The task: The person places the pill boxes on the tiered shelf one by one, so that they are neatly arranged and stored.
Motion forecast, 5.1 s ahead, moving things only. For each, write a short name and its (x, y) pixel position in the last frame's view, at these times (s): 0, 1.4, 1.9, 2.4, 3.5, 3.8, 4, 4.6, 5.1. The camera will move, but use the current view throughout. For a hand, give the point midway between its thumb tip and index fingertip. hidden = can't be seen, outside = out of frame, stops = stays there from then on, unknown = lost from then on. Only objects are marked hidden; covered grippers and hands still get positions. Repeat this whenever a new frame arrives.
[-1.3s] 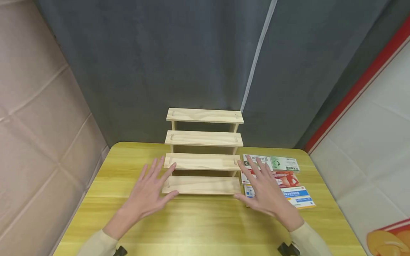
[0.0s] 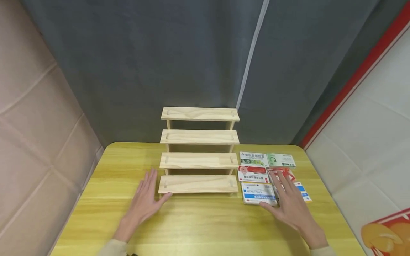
white and blue pill box with barcode: (259, 193) (259, 193) (258, 194) (258, 197) (260, 198) (263, 195) (265, 190) (266, 179) (267, 169)
right hand: (266, 190) (267, 197) (268, 199) (269, 203) (272, 205) (276, 202) (278, 199) (279, 189) (279, 180)

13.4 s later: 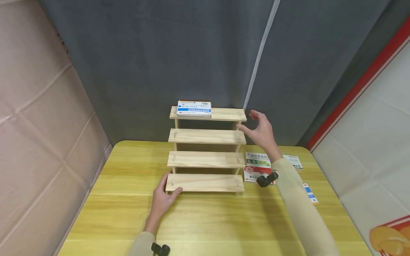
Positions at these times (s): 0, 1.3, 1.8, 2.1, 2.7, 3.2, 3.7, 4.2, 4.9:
right hand: (246, 119) (284, 134) (292, 141) (297, 148) (306, 158) (308, 168) (307, 176) (308, 184) (305, 195)

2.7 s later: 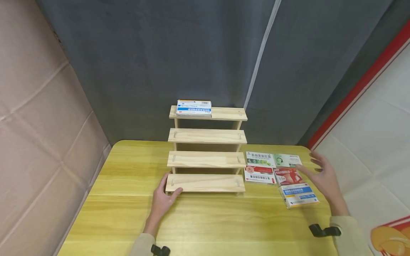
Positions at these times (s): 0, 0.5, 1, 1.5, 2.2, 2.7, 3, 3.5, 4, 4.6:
right hand: (308, 158) (309, 168) (308, 176) (310, 184) (306, 195) (305, 196) (305, 197) (305, 201) stops

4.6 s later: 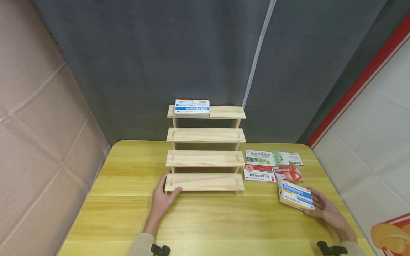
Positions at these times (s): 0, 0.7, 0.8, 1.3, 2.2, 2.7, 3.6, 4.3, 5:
white and blue pill box with yellow stripe: (297, 196) (301, 190) (302, 190) (302, 188) (300, 177) (298, 168) (293, 157) (281, 149) (270, 139)
right hand: (308, 200) (312, 197) (312, 197) (313, 196) (312, 186) (312, 178) (307, 166) (296, 158) (286, 147)

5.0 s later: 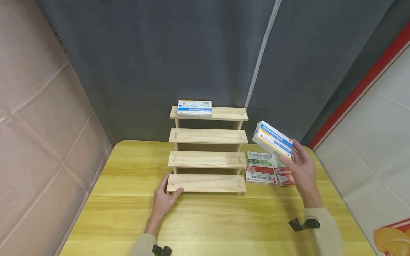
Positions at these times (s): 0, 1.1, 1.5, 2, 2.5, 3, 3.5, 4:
white and blue pill box with yellow stripe: (273, 140) (260, 125) (257, 118) (249, 114) (242, 111) (235, 109) (233, 110) (231, 110)
right hand: (289, 149) (275, 129) (271, 122) (263, 117) (256, 114) (248, 111) (245, 111) (243, 110)

